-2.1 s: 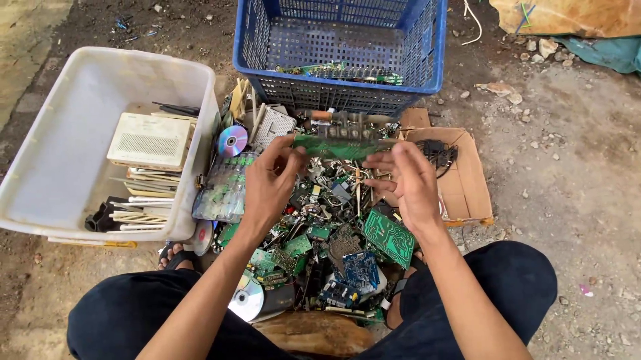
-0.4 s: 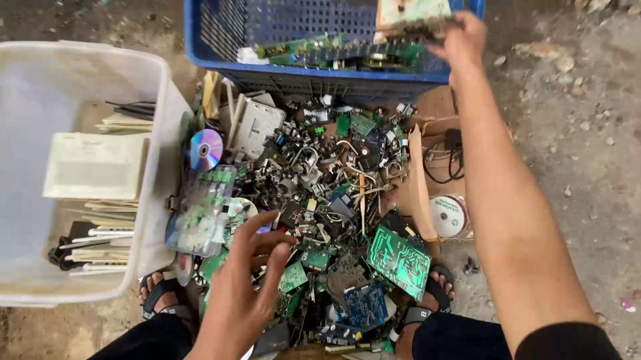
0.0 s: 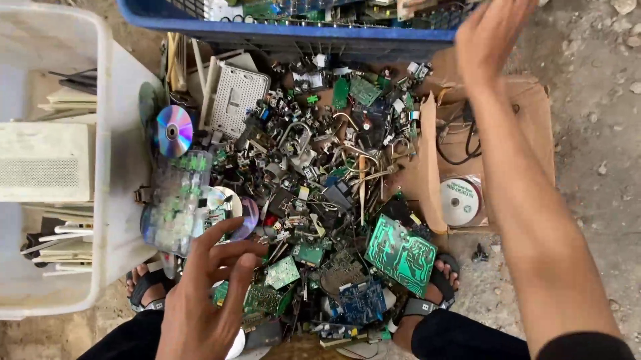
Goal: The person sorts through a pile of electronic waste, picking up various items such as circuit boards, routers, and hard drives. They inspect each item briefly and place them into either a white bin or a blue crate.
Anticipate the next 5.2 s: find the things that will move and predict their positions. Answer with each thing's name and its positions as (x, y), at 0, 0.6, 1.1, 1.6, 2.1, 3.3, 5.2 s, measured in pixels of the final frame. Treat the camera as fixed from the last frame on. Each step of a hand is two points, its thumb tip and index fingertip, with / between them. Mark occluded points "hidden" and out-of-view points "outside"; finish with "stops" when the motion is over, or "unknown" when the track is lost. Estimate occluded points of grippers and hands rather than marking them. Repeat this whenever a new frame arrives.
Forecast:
large green circuit board: (402, 254) (402, 265) outside (286, 299) (287, 309) outside outside
white router with antennas: (236, 101) (236, 101) (236, 101) (236, 101) (236, 101) (236, 101) (221, 89)
left hand: (249, 256)/(241, 221) (234, 304)/(230, 252) (221, 335)/(201, 260) (201, 263)/(219, 224) (194, 256)/(200, 211) (244, 339)/(267, 262) unknown
right hand: (494, 1)/outside (397, 236)/(393, 235) (411, 277)/(407, 245) (393, 278)/(388, 250) (374, 314)/(379, 265) outside (244, 78)/(233, 64)

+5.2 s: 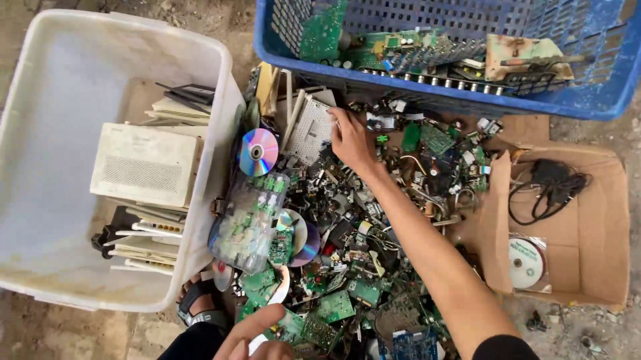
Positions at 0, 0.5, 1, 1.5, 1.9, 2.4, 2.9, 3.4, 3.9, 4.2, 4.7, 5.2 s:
white router with antennas: (311, 129) (317, 130) (306, 134) (352, 176) (466, 325) (457, 318) (466, 318) (442, 322) (455, 347) (453, 332) (454, 344) (428, 345)
right hand: (334, 122)/(328, 109) (325, 128)/(337, 112) (312, 138)/(316, 117) (373, 200)/(408, 193) outside outside outside/(629, 349) outside/(546, 358) outside/(567, 353) outside/(585, 342) outside outside/(564, 319)

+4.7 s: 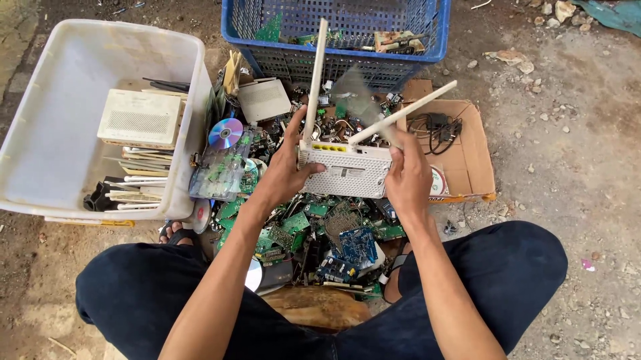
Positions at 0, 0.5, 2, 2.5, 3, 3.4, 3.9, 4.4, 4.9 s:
white router with antennas: (347, 170) (334, 183) (195, 157) (145, 184) (129, 103) (128, 120) (108, 89) (126, 122) (135, 121)
left hand: (323, 172)/(303, 113) (312, 182)/(318, 145) (187, 181)/(186, 155) (139, 202)/(134, 172) outside outside outside outside (173, 137)/(127, 103)
right hand: (396, 148)/(390, 129) (372, 160)/(387, 125) (338, 122)/(313, 138) (191, 169)/(180, 170) (156, 105)/(191, 97) (157, 114)/(172, 100) (139, 99)/(141, 105) (155, 155)/(151, 145) (279, 186)/(278, 178)

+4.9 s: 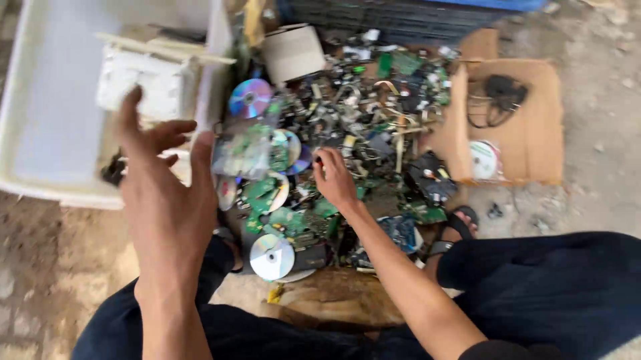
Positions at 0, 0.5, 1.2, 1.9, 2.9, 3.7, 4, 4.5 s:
black plug adapter with cable: (379, 150) (379, 150) (395, 128) (462, 117) (496, 161) outside outside (469, 258)
left hand: (205, 136)/(140, 93) (349, 191)/(346, 168) (357, 166)/(348, 144) (429, 123)/(422, 95) (458, 151)/(442, 108) (480, 170)/(482, 151) (497, 192)/(499, 184) (444, 164)/(462, 152)
right hand: (314, 163)/(313, 153) (401, 159)/(401, 158) (391, 130)/(398, 134) (468, 134)/(466, 107) (458, 164)/(433, 130) outside/(546, 212) outside/(540, 167) (444, 212)/(436, 211)

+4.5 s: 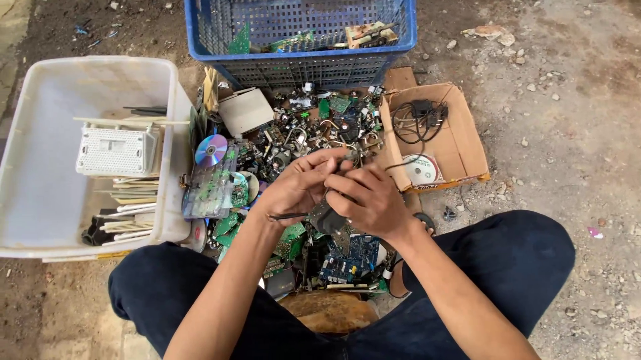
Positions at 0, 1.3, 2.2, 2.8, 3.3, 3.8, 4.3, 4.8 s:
black plug adapter with cable: (330, 213) (479, 137) (437, 122) stops
hard drive: (386, 193) (386, 193) (369, 194) (274, 167) (263, 166) (268, 152) (301, 146) (276, 155)
left hand: (334, 161)/(349, 151) (301, 190)/(311, 193) (263, 181)/(273, 184) (270, 152)/(284, 144) (251, 156)/(252, 138) (256, 154)/(254, 156) (266, 157)/(280, 150) (275, 174)/(274, 165)
right hand: (332, 194)/(326, 194) (468, 131)/(474, 143) (365, 216)/(378, 178) (291, 153)/(269, 145) (287, 179)/(297, 146) (300, 174)/(309, 159) (319, 156)/(334, 142) (338, 222)/(319, 184)

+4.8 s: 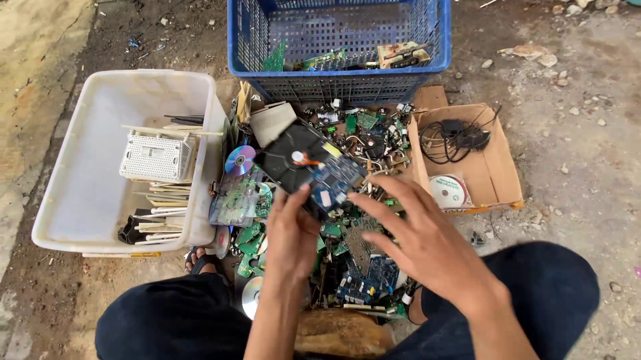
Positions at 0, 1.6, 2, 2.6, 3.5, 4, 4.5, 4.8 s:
hard drive: (309, 168) (275, 74) (248, 71) stops
small black power brick: hidden hidden hidden hidden (313, 202) (313, 200) (283, 182) (288, 185)
left hand: (306, 186)/(305, 176) (265, 76)/(270, 59) (236, 120)/(238, 114) (263, 246)/(266, 236) (269, 247)/(274, 240) (270, 231)/(275, 225) (260, 197)/(266, 165) (277, 195)/(275, 167)

